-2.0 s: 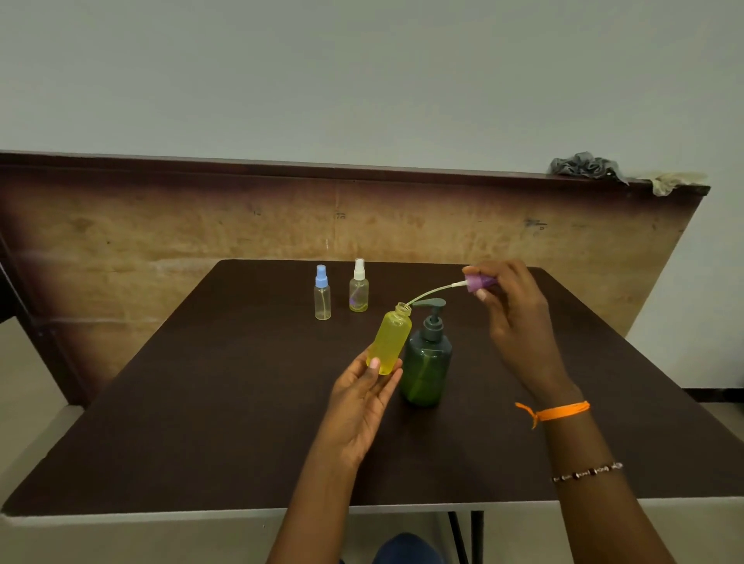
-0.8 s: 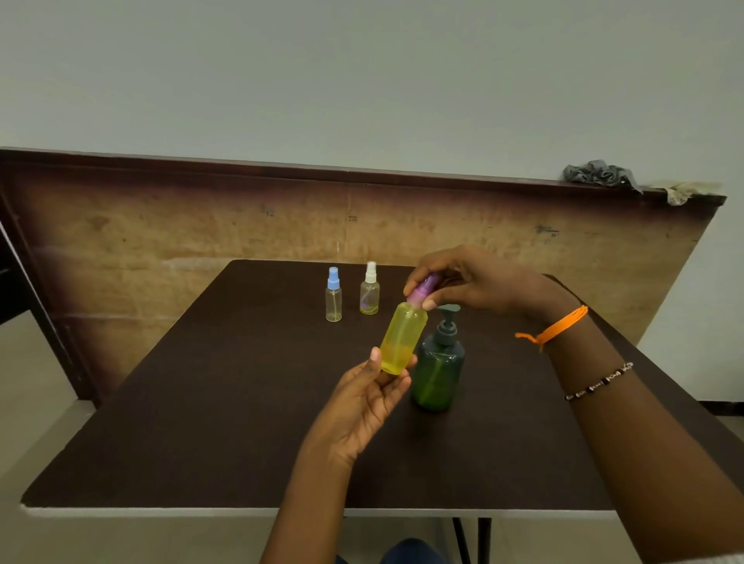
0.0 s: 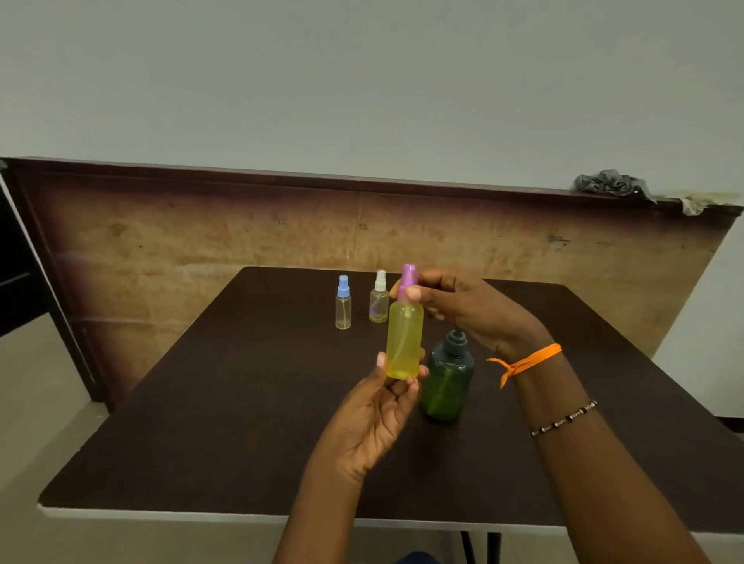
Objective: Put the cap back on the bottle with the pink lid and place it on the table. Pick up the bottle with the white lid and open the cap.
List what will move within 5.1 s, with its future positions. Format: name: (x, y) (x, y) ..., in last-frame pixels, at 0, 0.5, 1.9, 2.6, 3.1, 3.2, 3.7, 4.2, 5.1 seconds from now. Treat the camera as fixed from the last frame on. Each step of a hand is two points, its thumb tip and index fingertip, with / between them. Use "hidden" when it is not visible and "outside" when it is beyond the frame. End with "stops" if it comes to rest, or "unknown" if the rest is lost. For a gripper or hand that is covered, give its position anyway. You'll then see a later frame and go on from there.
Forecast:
small yellow spray bottle: (405, 338) (403, 337) (389, 335) (415, 308) stops
pink spray cap with tube: (408, 280) (417, 285) (389, 308) (419, 286) stops
clear bottle with purple mark: (379, 306) (379, 306) (379, 306) (379, 306) (379, 306) (379, 306) (395, 324) (414, 355) (406, 358)
white spray cap with tube: (380, 280) (380, 280) (380, 280) (380, 280) (380, 280) (380, 280) (391, 294) (431, 320) (450, 343)
large green pump bottle: (446, 380) (446, 380) (446, 376) (468, 362) (467, 363) (468, 363) (467, 364) (461, 371) (461, 371)
left hand: (396, 361)/(427, 354) (413, 369)/(395, 347) (398, 355)/(391, 349) (416, 321)/(413, 318) (390, 308)/(375, 285) (387, 304)/(365, 277) (402, 313)/(389, 301) (438, 359)/(417, 326) (433, 378)/(425, 333)
right hand: (398, 291)/(388, 296) (408, 295)/(398, 292) (449, 383)/(466, 354) (445, 380)/(477, 341) (445, 380)/(478, 343) (445, 380)/(477, 343) (447, 380)/(476, 343) (436, 334)/(451, 321) (431, 336)/(436, 340)

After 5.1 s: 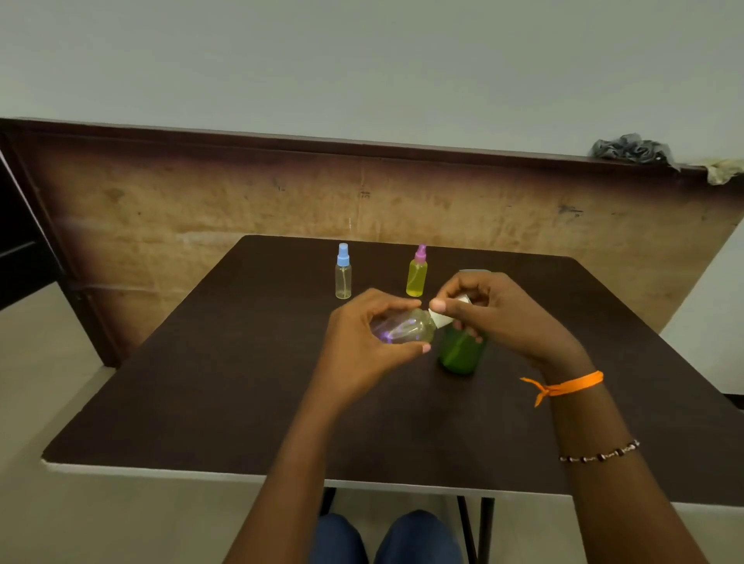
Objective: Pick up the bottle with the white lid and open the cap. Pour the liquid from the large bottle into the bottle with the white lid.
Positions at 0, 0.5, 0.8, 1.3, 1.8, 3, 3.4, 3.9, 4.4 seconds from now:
clear bottle with purple mark: (403, 328) (402, 358) (392, 365) (394, 361) (341, 343) (410, 324) (424, 306) (438, 300) (434, 299)
white spray cap with tube: (448, 313) (449, 314) (434, 319) (455, 301) (466, 288) (412, 355) stops
left hand: (429, 348)/(422, 302) (417, 333)/(427, 338) (395, 331)/(430, 349) (395, 339)/(413, 348) (347, 329)/(343, 315) (420, 322)/(412, 308) (435, 306)/(430, 291) (443, 302)/(441, 284) (437, 311)/(436, 285)
right hand: (428, 305)/(433, 309) (442, 336)/(432, 314) (433, 339)/(416, 318) (444, 322)/(431, 305) (467, 299)/(454, 278) (503, 299)/(498, 265) (481, 286)/(467, 269) (488, 292)/(473, 267) (480, 295)/(469, 273)

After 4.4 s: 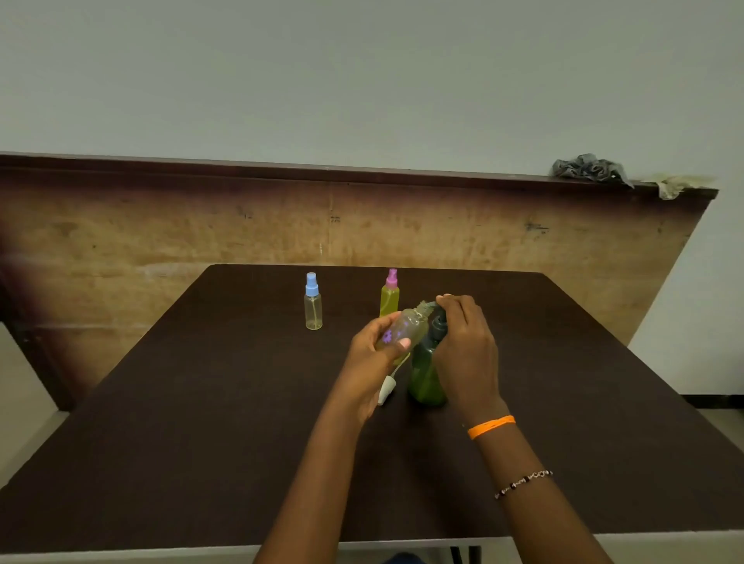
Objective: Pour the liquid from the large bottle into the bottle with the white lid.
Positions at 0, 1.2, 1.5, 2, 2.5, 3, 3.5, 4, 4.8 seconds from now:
left hand: (408, 343)/(406, 314) (387, 328)/(377, 306) (384, 325)/(378, 304) (384, 327)/(378, 305) (384, 329)/(390, 326) stops
right hand: (450, 325)/(439, 301) (448, 328)/(445, 305) (452, 322)/(446, 302) (453, 331)/(442, 301) (448, 346)/(442, 303) (447, 335)/(444, 303) (447, 339)/(445, 302) (443, 345)/(444, 304) (449, 334)/(448, 299)

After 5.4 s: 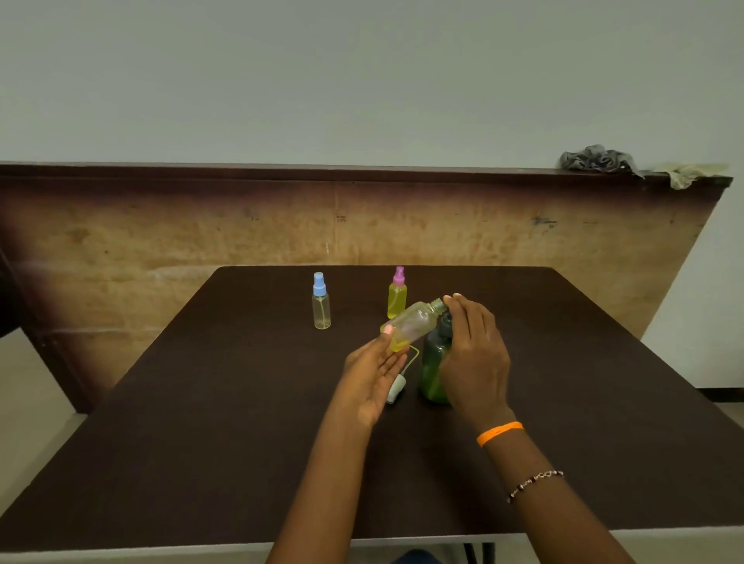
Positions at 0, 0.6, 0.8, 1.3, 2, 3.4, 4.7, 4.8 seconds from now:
right hand: (453, 338)/(454, 300) (460, 326)/(456, 299) (457, 327)/(455, 296) (454, 330)/(455, 295) (464, 326)/(455, 299) (465, 324)/(457, 307) (460, 313)/(454, 307) (462, 313)/(455, 307)

